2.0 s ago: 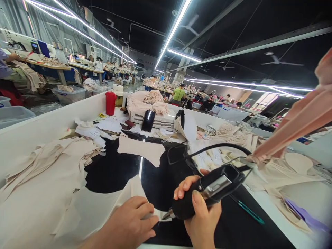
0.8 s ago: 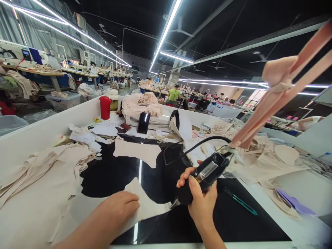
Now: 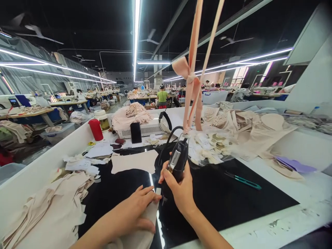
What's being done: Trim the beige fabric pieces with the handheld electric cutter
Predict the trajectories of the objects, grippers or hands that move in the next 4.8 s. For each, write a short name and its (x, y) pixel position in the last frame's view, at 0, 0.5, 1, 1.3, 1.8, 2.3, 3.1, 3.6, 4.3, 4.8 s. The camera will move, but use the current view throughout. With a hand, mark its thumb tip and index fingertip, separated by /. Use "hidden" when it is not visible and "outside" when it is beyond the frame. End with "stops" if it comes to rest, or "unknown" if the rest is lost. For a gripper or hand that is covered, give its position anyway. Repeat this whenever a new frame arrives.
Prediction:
black handheld electric cutter: (176, 165) (166, 167) (167, 164) (165, 165) (163, 169) (163, 173) (165, 178) (166, 180) (173, 175) (172, 179)
beige fabric piece: (140, 232) (137, 230) (137, 230) (137, 231) (135, 236) (130, 246) outside outside (127, 238) (130, 235)
left hand: (152, 234)/(160, 205) (152, 248)/(149, 216) (150, 248)/(150, 218) (151, 246)/(148, 220) (151, 248)/(146, 221) (151, 246)/(148, 221) (151, 247)/(156, 210) (146, 244)/(155, 207) (136, 243)/(138, 248) unknown
right hand: (163, 168)/(169, 165) (153, 171)/(159, 165) (154, 166)/(162, 161) (153, 166)/(159, 162) (150, 173)/(158, 168) (150, 179)/(157, 172) (149, 186)/(156, 176) (150, 188)/(157, 179) (158, 177)/(166, 164) (157, 183)/(165, 170)

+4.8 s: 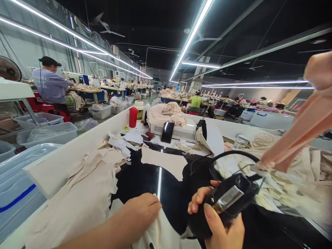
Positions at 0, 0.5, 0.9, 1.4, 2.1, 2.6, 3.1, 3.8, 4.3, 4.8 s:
black handheld electric cutter: (226, 203) (213, 185) (205, 174) (200, 178) (205, 184) (209, 188) (216, 189) (205, 191) (212, 195) (232, 200)
beige fabric piece: (150, 227) (151, 225) (148, 220) (146, 218) (147, 220) (149, 224) (149, 227) (146, 225) (146, 226) (150, 226)

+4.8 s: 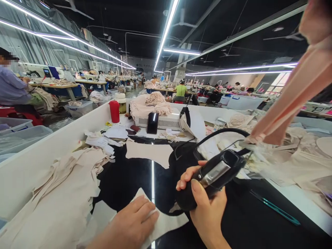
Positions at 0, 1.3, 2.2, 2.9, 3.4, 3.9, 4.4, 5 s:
black handheld electric cutter: (212, 178) (223, 197) (211, 191) (199, 184) (196, 179) (243, 147) stops
beige fabric piece: (136, 221) (132, 221) (133, 219) (130, 218) (130, 218) (144, 183) (152, 161) (150, 155)
left hand: (152, 218)/(158, 217) (166, 228)/(170, 227) (162, 229)/(171, 227) (163, 226)/(169, 224) (162, 227)/(168, 224) unknown
right hand: (189, 176)/(198, 166) (204, 198)/(207, 180) (195, 188)/(202, 175) (184, 181)/(190, 171) (177, 178)/(186, 168) unknown

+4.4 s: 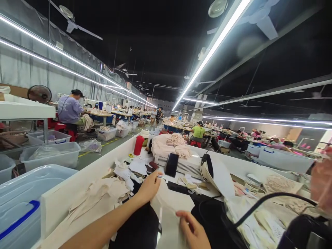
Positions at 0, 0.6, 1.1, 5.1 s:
beige fabric piece: (171, 211) (166, 200) (165, 198) (169, 204)
left hand: (162, 179)/(162, 176) (154, 181)/(151, 178) (152, 180)/(150, 177) (145, 228)/(124, 247)

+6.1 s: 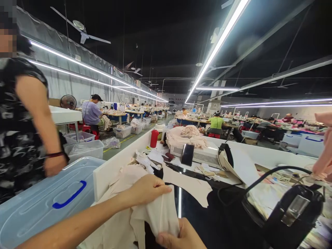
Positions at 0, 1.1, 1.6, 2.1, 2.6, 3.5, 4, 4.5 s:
black handheld electric cutter: (290, 218) (290, 218) (290, 218) (284, 215) (270, 242) (261, 236) (258, 236) (257, 237)
beige fabric piece: (157, 214) (166, 219) (173, 223) (179, 229) (176, 229) stops
left hand: (172, 185)/(154, 190) outside/(184, 243) outside/(185, 243) outside outside outside outside outside
right hand: (156, 227)/(169, 241) (208, 222)/(187, 211) unknown

